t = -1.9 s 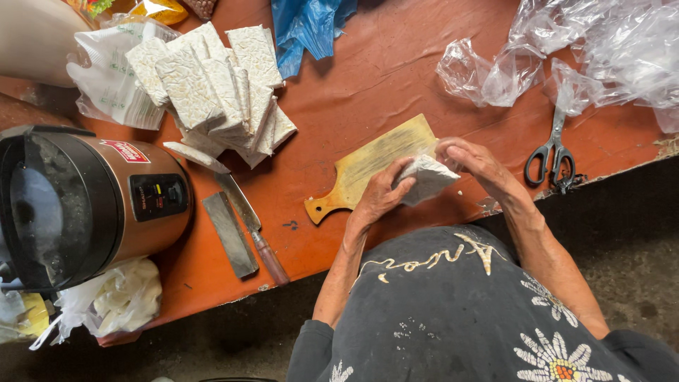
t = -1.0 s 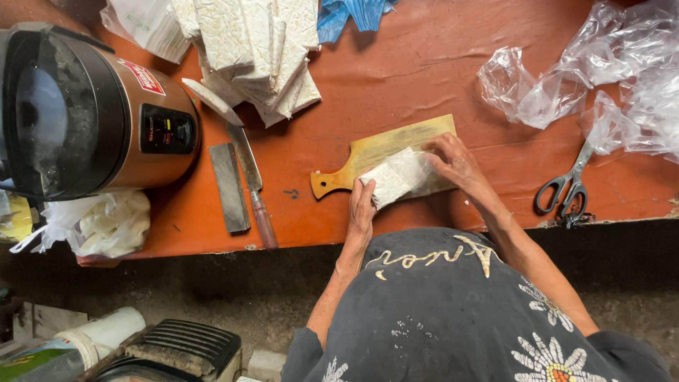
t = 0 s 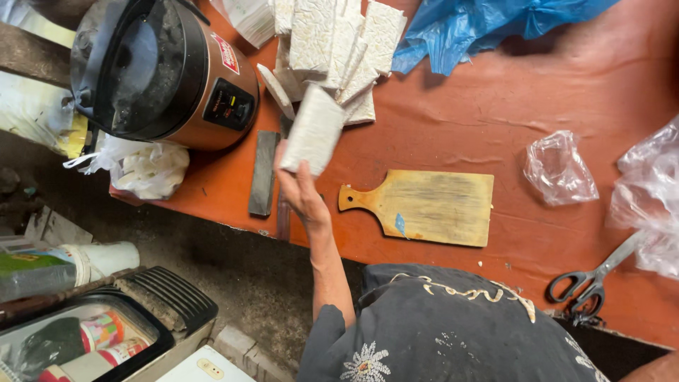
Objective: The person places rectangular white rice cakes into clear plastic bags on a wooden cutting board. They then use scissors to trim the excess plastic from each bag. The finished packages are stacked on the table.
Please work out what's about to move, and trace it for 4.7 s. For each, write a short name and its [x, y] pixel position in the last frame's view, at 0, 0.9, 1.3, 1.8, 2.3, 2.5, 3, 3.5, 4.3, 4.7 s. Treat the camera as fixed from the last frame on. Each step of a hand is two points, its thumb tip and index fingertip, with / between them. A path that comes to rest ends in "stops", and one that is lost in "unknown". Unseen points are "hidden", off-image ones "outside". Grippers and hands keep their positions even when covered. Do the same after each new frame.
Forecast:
white rectangular cake: [313, 131] [304, 24] stops
crumpled clear plastic bag: [559, 170] [542, 157] outside [629, 87] [642, 116] stops
blue plastic bag: [483, 27] [483, 27] [483, 27] [483, 27] [483, 27] outside [507, 75] [533, 68] [559, 52] outside
left hand: [303, 159]/[286, 139] [307, 142]/[304, 123] [379, 205]/[378, 181] [402, 211]/[406, 189] [418, 211]/[421, 188] [419, 208]/[423, 185] [417, 206]/[416, 181] [413, 66]/[400, 50] [413, 42]/[422, 34] outside

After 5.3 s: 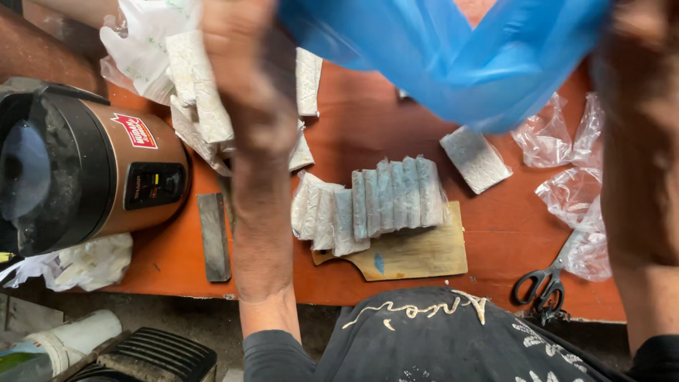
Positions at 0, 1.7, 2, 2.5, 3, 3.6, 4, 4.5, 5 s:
blue plastic bag: [446, 58] [494, 36] [485, 49] [485, 49] [485, 49] [485, 49] [485, 49] [485, 49] hidden
black-handled scissors: [551, 276] [551, 276] [551, 276] [551, 276] [551, 276] [551, 276] [531, 297] [527, 287] [482, 284]
row of wrapped white cakes: [382, 202] [382, 202] [382, 202] [367, 209] [381, 173] [403, 144] [379, 265] stops
plastic-wrapped white cake: [303, 207] [303, 207] [303, 207] [293, 205] [330, 154] [326, 113] [307, 163] [345, 156] [336, 161]
right hand: outside [635, 3]/outside [622, 77]/[655, 49] [417, 236]/[429, 206] [430, 210]/[434, 171] [483, 263]/[493, 248] [501, 300]/[525, 285] [512, 291]/[534, 272] [483, 295]/[506, 268]

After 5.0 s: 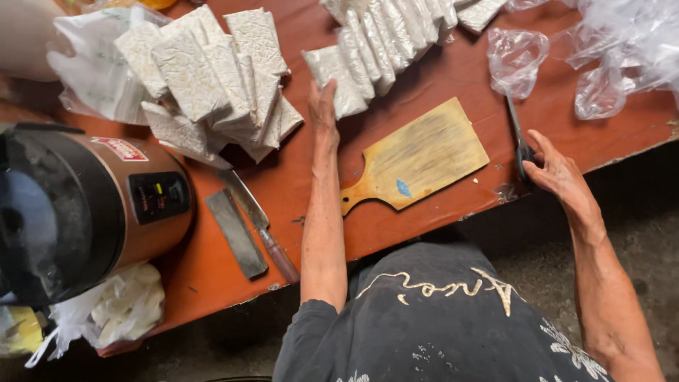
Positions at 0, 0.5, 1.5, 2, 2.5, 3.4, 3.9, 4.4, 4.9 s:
black-handled scissors: [521, 146] [559, 139] [496, 205] [460, 180] [455, 167] [454, 173] [450, 154] [475, 166] [644, 156]
plastic-wrapped white cake: [334, 81] [384, 110] [420, 159] [423, 155] [421, 151] [431, 156] [423, 158] [432, 162] [560, 90]
left hand: [334, 76]/[332, 69] [378, 115]/[374, 98] [408, 159]/[395, 142] [408, 158]/[395, 143] [408, 156]/[391, 139] [419, 154]/[400, 136] [416, 147]/[402, 134] [424, 131]/[421, 128] [573, 93]/[567, 50]
right hand: [524, 165]/[535, 132] [589, 147]/[546, 137] [507, 216]/[486, 200] [464, 192]/[450, 171] [460, 173]/[441, 159] [464, 177]/[444, 165] [463, 153]/[459, 169] [495, 172]/[475, 178] [656, 176]/[625, 160]

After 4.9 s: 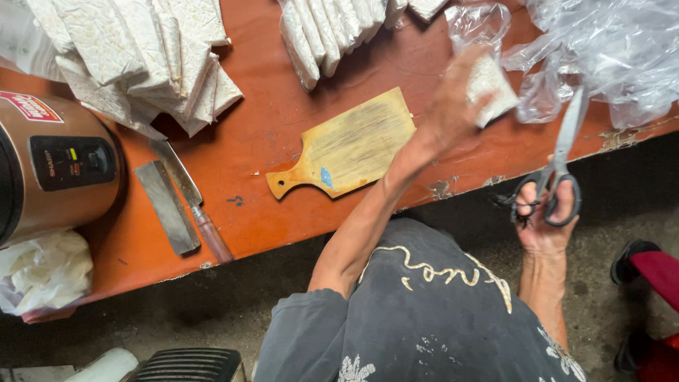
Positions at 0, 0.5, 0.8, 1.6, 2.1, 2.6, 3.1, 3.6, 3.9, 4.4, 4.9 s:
black-handled scissors: [558, 164] [410, 157] [395, 146] [434, 142] [425, 192] [431, 191] [384, 148] [413, 182] [409, 171] [387, 149] [394, 150]
plastic-wrapped white cake: [490, 91] [491, 74] stops
plastic-wrapped white cake: [299, 48] [299, 48] [298, 30] [353, 119] [358, 135] [365, 131] [367, 128] [363, 134] [368, 135] [373, 136] [373, 149]
left hand: [491, 95]/[489, 50] [478, 350]/[488, 315] [327, 51]/[287, 15] [342, 143]/[337, 119] [347, 158]/[324, 140] [360, 140]/[338, 124] [362, 141]/[340, 122] [360, 143]/[335, 118] [359, 131]/[349, 102] [361, 138]/[348, 116] [360, 119]/[359, 111]
right hand: [565, 184]/[544, 166] [410, 168]/[408, 145] [394, 156]/[396, 138] [442, 152]/[427, 136] [429, 205]/[418, 182] [433, 202]/[422, 179] [384, 161]/[377, 136] [418, 188]/[408, 170] [415, 181]/[405, 163] [395, 147]/[382, 137] [404, 152]/[390, 141]

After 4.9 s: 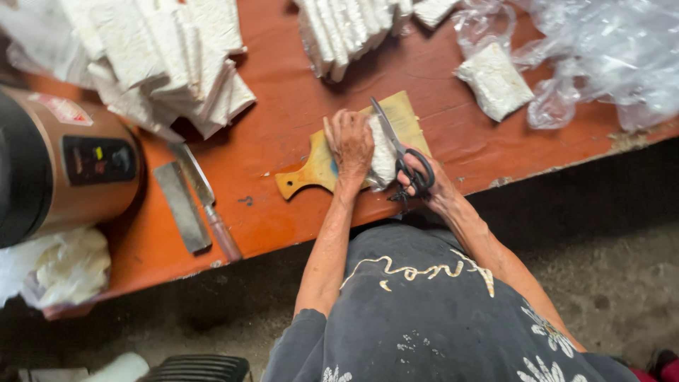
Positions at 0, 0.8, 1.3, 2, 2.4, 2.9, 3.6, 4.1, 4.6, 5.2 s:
black-handled scissors: [401, 154] [464, 157] [417, 164] [430, 198] [431, 192] [397, 130] [427, 172] [405, 158] [416, 163] [425, 167]
plastic-wrapped white cake: [380, 152] [434, 70] stops
plastic-wrapped white cake: [316, 40] [311, 24] [294, 58] [357, 141] [362, 140] [368, 138] stops
left hand: [368, 123]/[366, 116] [338, 47]/[319, 19] [295, 76]/[277, 53] [353, 152]/[330, 134] [360, 150]/[341, 132] [364, 148]/[345, 130] stops
right hand: [410, 155]/[397, 145] [473, 168]/[459, 148] [422, 173]/[416, 155] [431, 211]/[422, 188] [433, 201]/[422, 178] [401, 148]/[393, 125] [431, 185]/[419, 163] [413, 167]/[404, 147] [423, 176]/[412, 156] [427, 176]/[416, 156]

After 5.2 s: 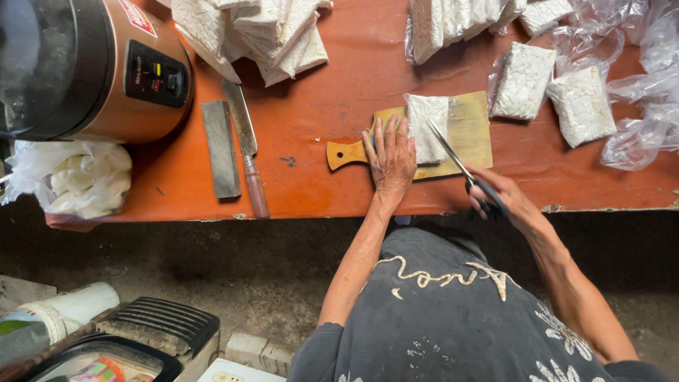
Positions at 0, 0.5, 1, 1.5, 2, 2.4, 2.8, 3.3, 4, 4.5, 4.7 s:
black-handled scissors: [470, 178] [442, 142] [450, 170] [458, 181] [439, 145] [439, 139] [474, 145] [546, 203] [475, 151] [483, 197] [484, 216]
plastic-wrapped white cake: [428, 128] [425, 125] [425, 128] [435, 136] [438, 131] [437, 134] [455, 158] [571, 65] stops
plastic-wrapped white cake: [424, 31] [424, 31] [424, 31] [424, 31] [424, 31] [424, 31] [424, 31] [424, 31] [417, 11] [424, 152] [426, 151]
left hand: [413, 141]/[403, 119] [411, 141]/[401, 119] [408, 138]/[398, 110] [412, 137]/[408, 108] [422, 131]/[412, 106] [413, 110]/[411, 101] [437, 135]/[440, 135] [491, 39]/[489, 1] [413, 37]/outside [392, 141]/[402, 131] [395, 155]/[394, 133]
right hand: [471, 187]/[462, 165] [448, 151]/[436, 133] [447, 180]/[442, 155] [460, 194]/[454, 171] [448, 148]/[436, 136] [452, 141]/[437, 132] [490, 152]/[468, 160] [557, 223]/[534, 196] [483, 161]/[470, 141] [486, 207]/[478, 182] [483, 227]/[471, 204]

